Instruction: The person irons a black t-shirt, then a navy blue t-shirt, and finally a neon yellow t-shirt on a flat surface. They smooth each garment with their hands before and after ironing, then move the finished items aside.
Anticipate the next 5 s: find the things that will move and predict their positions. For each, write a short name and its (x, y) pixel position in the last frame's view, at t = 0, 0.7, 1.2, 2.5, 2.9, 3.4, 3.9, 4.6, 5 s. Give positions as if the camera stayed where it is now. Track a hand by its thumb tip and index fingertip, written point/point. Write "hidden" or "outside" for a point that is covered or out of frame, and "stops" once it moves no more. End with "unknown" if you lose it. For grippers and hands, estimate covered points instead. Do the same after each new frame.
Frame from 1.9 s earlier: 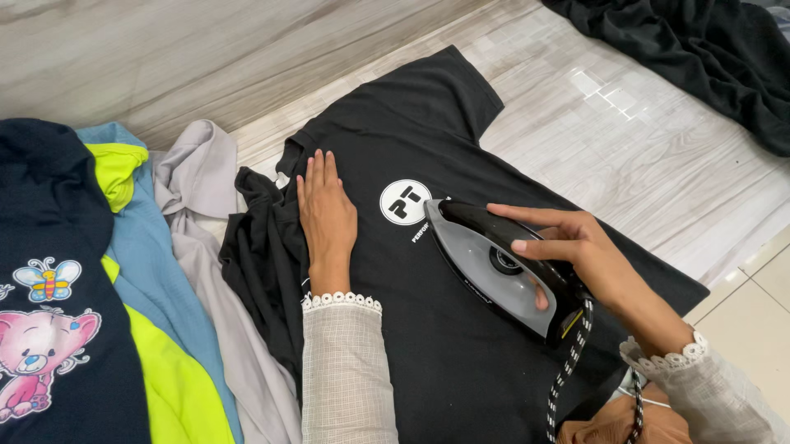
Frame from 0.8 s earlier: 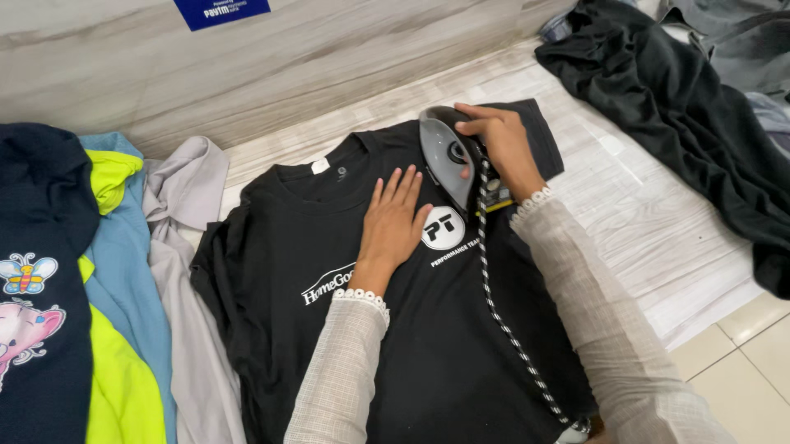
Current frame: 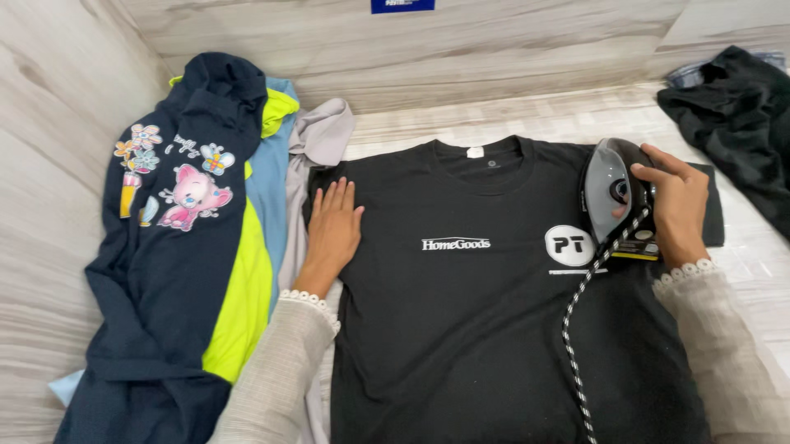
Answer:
black t-shirt with white logos: (506, 290) (490, 292) stops
grey and black electric iron: (620, 197) (396, 196) (420, 296) (385, 312) (406, 389) (488, 351) (418, 195) (490, 282) (469, 192)
left hand: (359, 208)/(348, 182) (366, 206)/(360, 181) (359, 200)/(355, 179) (354, 202)/(347, 174) (362, 214)/(351, 176) (385, 203)/(365, 175) (395, 221)/(380, 194) stops
right hand: (638, 172)/(638, 148) (392, 164)/(385, 143) (423, 280)/(414, 245) (382, 297)/(362, 263) (408, 389)/(375, 355) (501, 337)/(482, 296) (416, 166)/(407, 144) (500, 263)/(481, 231) (476, 163)/(468, 143)

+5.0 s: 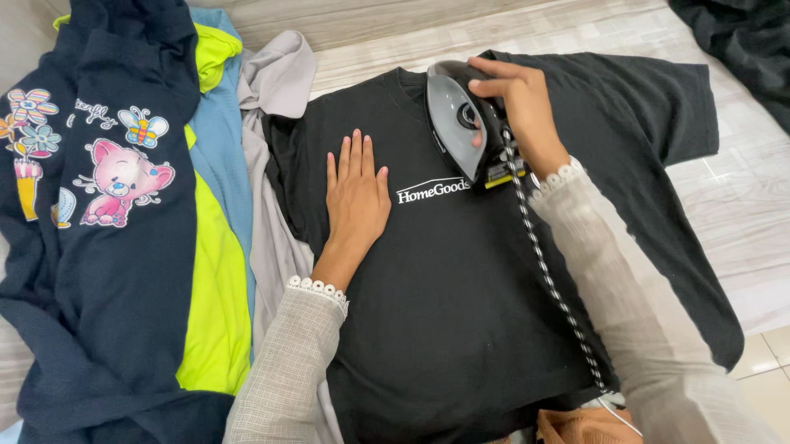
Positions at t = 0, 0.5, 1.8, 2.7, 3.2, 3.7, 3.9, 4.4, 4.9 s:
grey and black electric iron: (469, 123) (515, 207) (579, 236) (571, 150) (496, 264) (665, 219) (685, 220) (725, 187) (733, 156)
right hand: (478, 87)/(465, 62) (541, 181)/(515, 150) (621, 219)/(585, 183) (603, 113)/(587, 87) (534, 261)/(503, 221) (745, 201)/(739, 167) (775, 204)/(772, 170) outside (598, 165)/(600, 122)

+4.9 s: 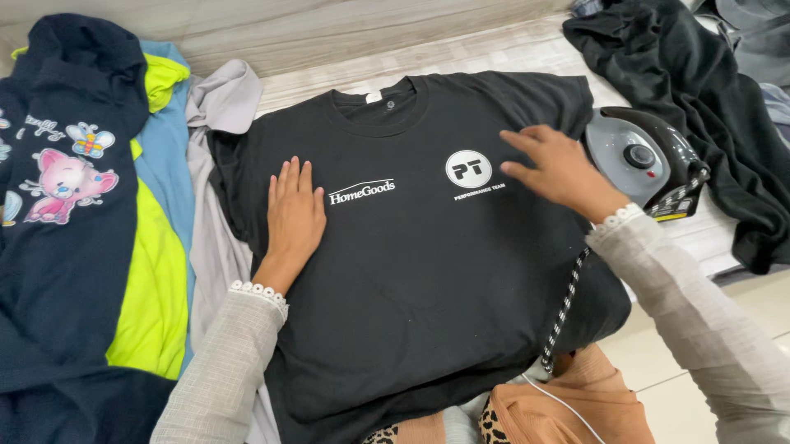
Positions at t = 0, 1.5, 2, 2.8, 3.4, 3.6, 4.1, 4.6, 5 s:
black t-shirt with white logos: (420, 241) (409, 160) (406, 151) (430, 198) stops
grey and black electric iron: (642, 160) (642, 160) (642, 160) (642, 160) (636, 167) (634, 148) (386, 242) (338, 150) (350, 144)
left hand: (319, 189)/(304, 162) (310, 73)/(286, 62) (308, 65)/(282, 58) (358, 185)/(329, 157) (341, 234)/(314, 205) (336, 244)/(310, 214) (315, 247)/(269, 223) (331, 250)/(295, 220) (329, 253)/(296, 222)
right hand: (506, 171)/(506, 135) (421, 54)/(438, 35) (421, 49)/(439, 35) (474, 148)/(484, 112) (635, 151)/(665, 133) (634, 150)/(657, 117) (367, 248)/(332, 215) (323, 137)/(290, 114) (343, 127)/(314, 104)

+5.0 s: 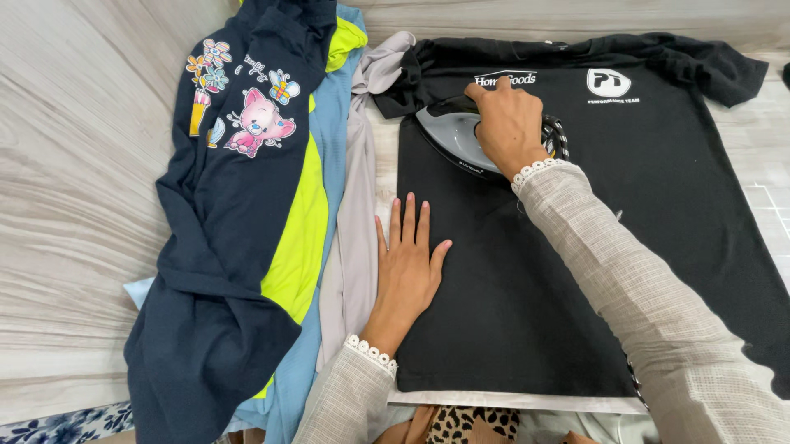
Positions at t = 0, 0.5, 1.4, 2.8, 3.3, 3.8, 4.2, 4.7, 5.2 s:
grey and black electric iron: (475, 139) (484, 137) (532, 166) (648, 170) (464, 255) (660, 238) (667, 272) (505, 274) (718, 320)
left hand: (447, 241)/(422, 203) (446, 245)/(425, 206) (457, 138)/(439, 119) (446, 149)/(428, 128) (428, 136)/(431, 122) (442, 142)/(444, 134) (440, 143)/(438, 132) (447, 141)/(450, 133) (453, 144)/(452, 136)
right hand: (491, 120)/(469, 91) (503, 121)/(481, 94) (566, 143)/(545, 109) (644, 130)/(656, 119) (483, 237)/(474, 194) (706, 218)/(717, 186) (706, 258)/(737, 221) (546, 259)/(545, 213) (771, 300)/outside

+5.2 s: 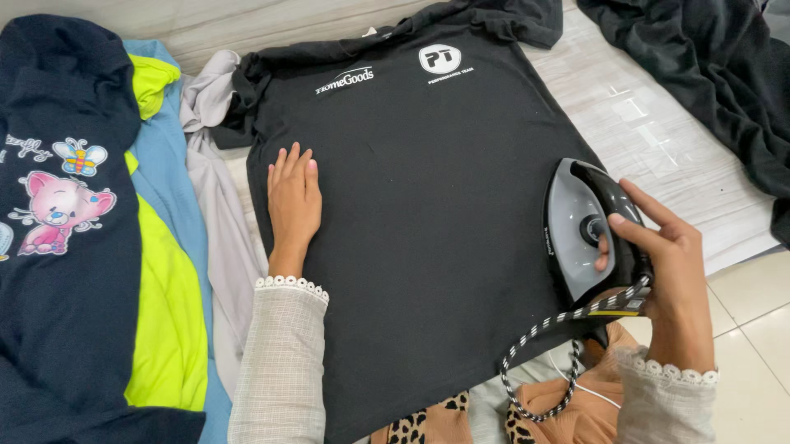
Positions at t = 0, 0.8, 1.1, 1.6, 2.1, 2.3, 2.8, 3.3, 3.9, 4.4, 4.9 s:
black t-shirt with white logos: (432, 203) (432, 203) (432, 203) (432, 203) (432, 203) (432, 203) (432, 203) (432, 203) (432, 203) (432, 203) (431, 251)
grey and black electric iron: (595, 237) (538, 257) (613, 249) (361, 244) (508, 139) (539, 145) (371, 173) (468, 162) (652, 146) (645, 148) (645, 148)
left hand: (310, 161)/(309, 151) (310, 164)/(309, 151) (315, 163)/(311, 151) (284, 155)/(286, 138) (294, 153)/(284, 141) (297, 151)/(283, 140) (295, 154)/(278, 141) (334, 168)/(307, 141) (343, 197)/(309, 166) (360, 281)/(316, 248) (349, 234)/(325, 209)
right hand: (615, 225)/(623, 184) (554, 246)/(549, 202) (637, 235)/(638, 195) (351, 232)/(337, 188) (509, 109)/(512, 82) (540, 112)/(548, 87) (352, 148)/(346, 115) (472, 131)/(463, 102) (679, 121)/(668, 93) (480, 124)/(479, 90) (446, 120)/(455, 136)

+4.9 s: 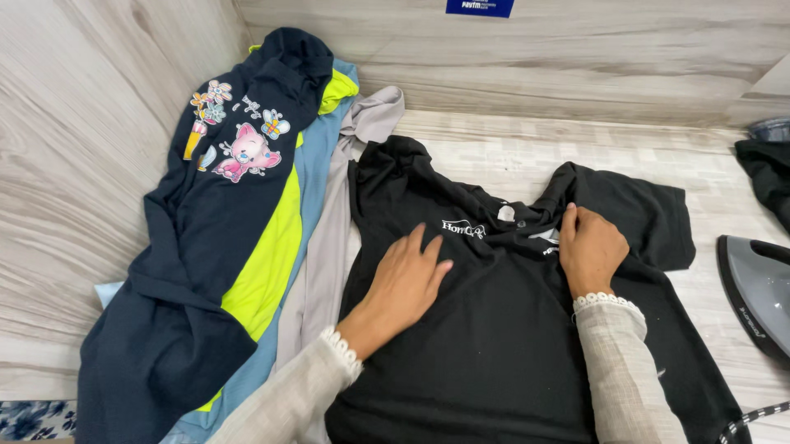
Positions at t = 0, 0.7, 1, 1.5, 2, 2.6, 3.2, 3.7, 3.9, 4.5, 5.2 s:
black t-shirt with white logos: (506, 314) (511, 298) (507, 301) (513, 307) (526, 328) (458, 265) outside outside outside stops
left hand: (446, 265)/(435, 237) (452, 200)/(443, 185) (446, 181)/(438, 178) (513, 156)/(502, 160) (544, 202)/(541, 187) (478, 25)/(481, 38) (637, 20)/(645, 36) unknown
right hand: (569, 205)/(571, 222) (564, 223)/(552, 178) (550, 221)/(549, 202) (563, 198)/(558, 194) (578, 178)/(574, 149) (491, 261)/(475, 255) outside outside outside (511, 283)/(499, 240) (466, 239)/(464, 210)

